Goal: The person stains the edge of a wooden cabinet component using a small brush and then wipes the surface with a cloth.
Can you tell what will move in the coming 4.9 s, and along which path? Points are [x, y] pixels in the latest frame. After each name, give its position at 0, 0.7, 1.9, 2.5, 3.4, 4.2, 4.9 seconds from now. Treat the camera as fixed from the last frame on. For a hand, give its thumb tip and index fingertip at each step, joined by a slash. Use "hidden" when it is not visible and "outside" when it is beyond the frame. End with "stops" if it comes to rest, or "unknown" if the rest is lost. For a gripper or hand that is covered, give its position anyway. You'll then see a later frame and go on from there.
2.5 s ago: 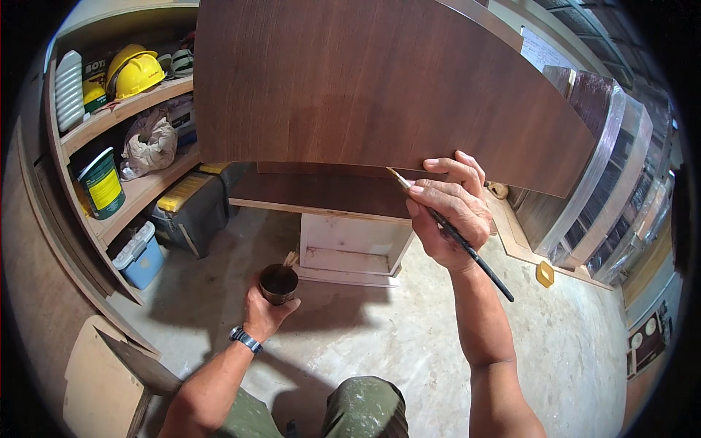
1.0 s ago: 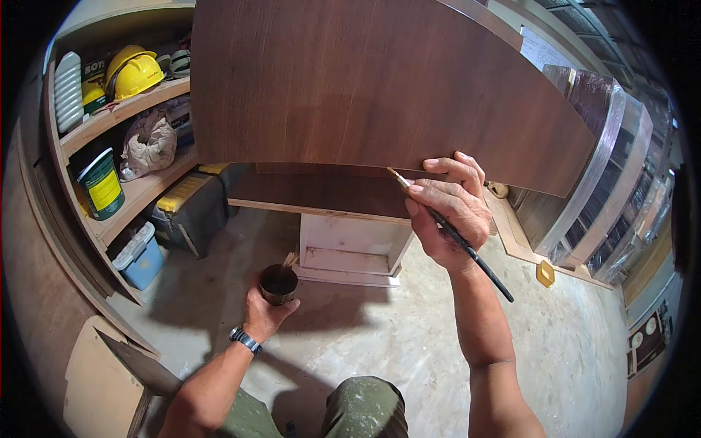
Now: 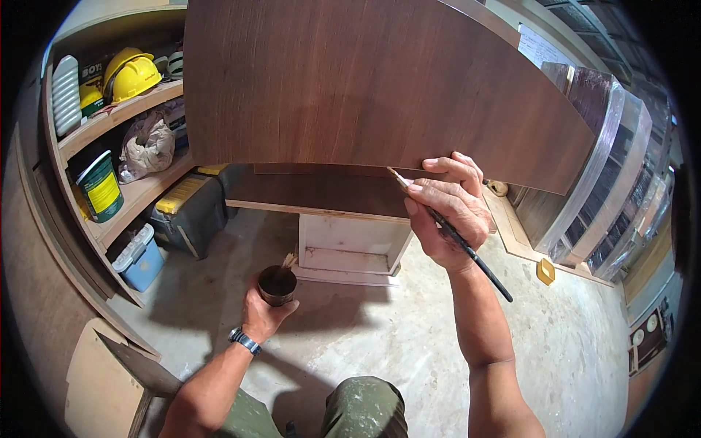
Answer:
thin black-handled paintbrush: [451, 233] [456, 233] [463, 233] [468, 234] [475, 236] stops
right hand: [404, 197]/[407, 193] [411, 196]/[415, 193] [422, 196]/[426, 192] [428, 195]/[432, 193] [435, 196]/[441, 194] [442, 203]/[448, 200] [434, 194]/[438, 191]

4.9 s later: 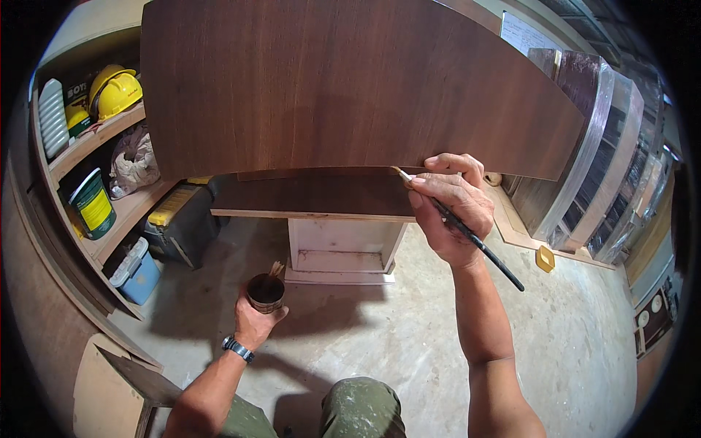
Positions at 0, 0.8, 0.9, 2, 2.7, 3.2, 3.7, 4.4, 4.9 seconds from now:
small stain can with stir stick: [265, 293] [262, 294] [265, 293] [327, 281] [334, 278] [321, 274] [308, 273] [281, 275] [251, 291]
thin black-handled paintbrush: [460, 226] [461, 234] [462, 236] [421, 311] [436, 312] [430, 354] [437, 377] [430, 367] [438, 367]
left hand: [285, 309]/[262, 283] [284, 311]/[264, 285] [286, 310]/[266, 285] [327, 294]/[304, 266] [321, 289]/[306, 266] [310, 286]/[292, 264] [301, 284]/[281, 264] [284, 282]/[264, 268] [267, 298]/[246, 284]
right hand: [411, 189]/[413, 186] [416, 207]/[418, 199] [419, 210]/[420, 202] [400, 297]/[409, 266] [414, 288]/[415, 275] [407, 339]/[404, 329] [417, 359]/[423, 355] [411, 349]/[416, 343] [426, 347]/[423, 339]

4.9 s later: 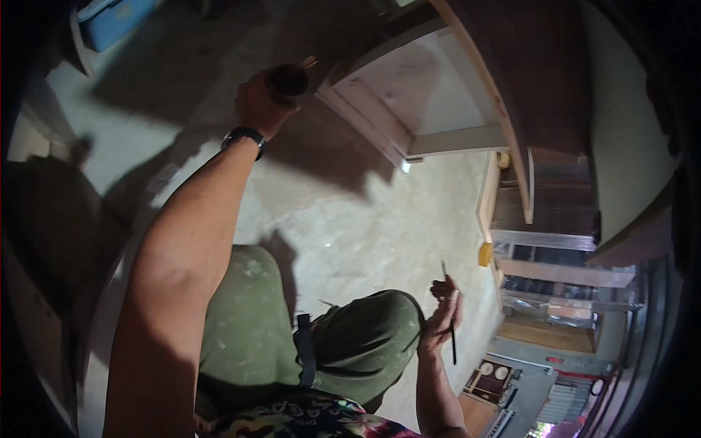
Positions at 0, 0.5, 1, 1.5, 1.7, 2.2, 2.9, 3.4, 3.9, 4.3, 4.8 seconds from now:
small stain can with stir stick: [287, 84] [234, 116] [241, 124] [252, 125] stops
thin black-handled paintbrush: [450, 314] [443, 317] [430, 302] [428, 270] [428, 298] [460, 348] [500, 414] [501, 366] [473, 331] [443, 293] [395, 237]
stained cloth rag: hidden hidden hidden hidden hidden hidden hidden hidden [481, 233] [526, 230] [571, 251]
left hand: [296, 104]/[281, 70] [251, 128]/[233, 104] [235, 138]/[224, 111] [172, 89]/[172, 79] unknown
right hand: [457, 292]/[446, 276] [451, 298]/[443, 282] [433, 282]/[428, 269] [431, 253]/[429, 244] [429, 280]/[425, 277] [431, 387]/[423, 383] [505, 397]/[490, 398] [498, 357]/[490, 352] [400, 261]/[396, 252] [370, 247]/[364, 237] [382, 237]/[383, 243]

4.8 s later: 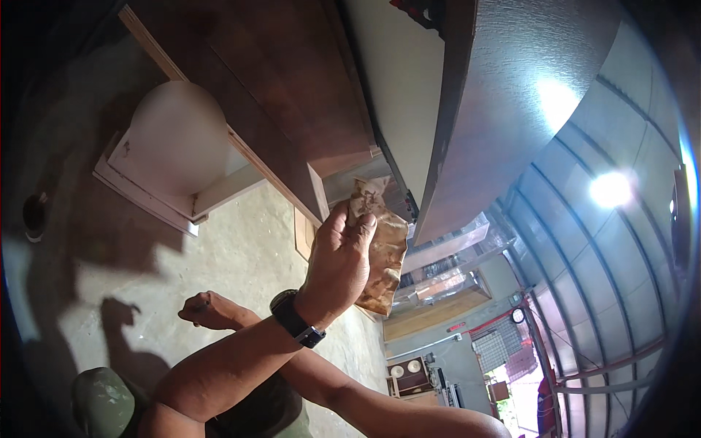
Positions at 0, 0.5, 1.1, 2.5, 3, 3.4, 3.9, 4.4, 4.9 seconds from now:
thin black-handled paintbrush: [197, 310] [206, 302] [212, 296] [153, 292] [173, 300] [199, 291] [203, 294] [208, 297] [213, 299]
stained cloth rag: [379, 246] [429, 245] [435, 229] hidden outside [278, 101] [304, 158] [305, 174] [260, 207]
left hand: [371, 215]/[377, 212] [428, 220]/[430, 210] [441, 215]/[447, 190] unknown
right hand: [182, 314]/[189, 320] [188, 306]/[194, 313] [202, 314]/[196, 307] [136, 306]/[144, 311] [153, 310]/[166, 321] [172, 307]/[172, 309] [177, 307]/[171, 294] [176, 305]/[170, 290] [184, 309]/[188, 301]

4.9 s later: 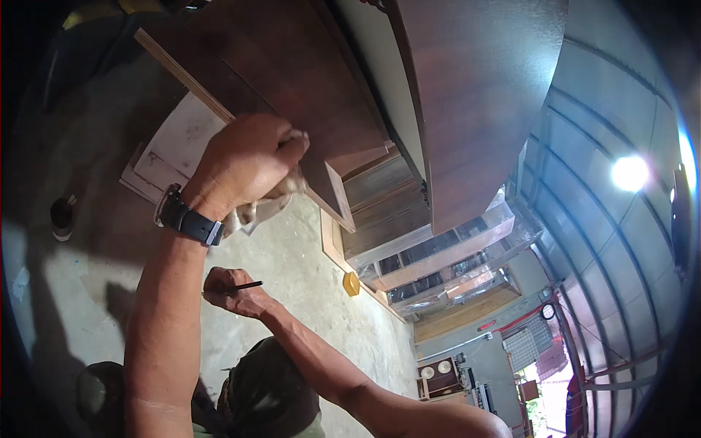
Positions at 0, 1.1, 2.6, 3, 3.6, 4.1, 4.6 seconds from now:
small stain can with stir stick: [62, 219] [62, 219] [62, 219] [62, 217] [71, 221] [238, 232] [286, 273]
thin black-handled paintbrush: [234, 288] [277, 295] [371, 261] [332, 215] [310, 227] [369, 246] [343, 283]
stained cloth rag: [272, 192] [91, 316] [325, 195] [304, 176] [301, 161] [309, 171] [309, 171]
left hand: [301, 144]/[279, 151] [111, 284]/[106, 293] [114, 263]/[100, 258] [73, 237]/[45, 208] [79, 240]/[68, 214] [232, 276]/[231, 215] [258, 296]/[260, 247]
right hand: [206, 297]/[210, 290] [245, 308]/[245, 301] [360, 201]/[368, 190] [323, 175]/[324, 162] [305, 187]/[313, 172] [361, 241]/[360, 234] [311, 285]/[314, 279]

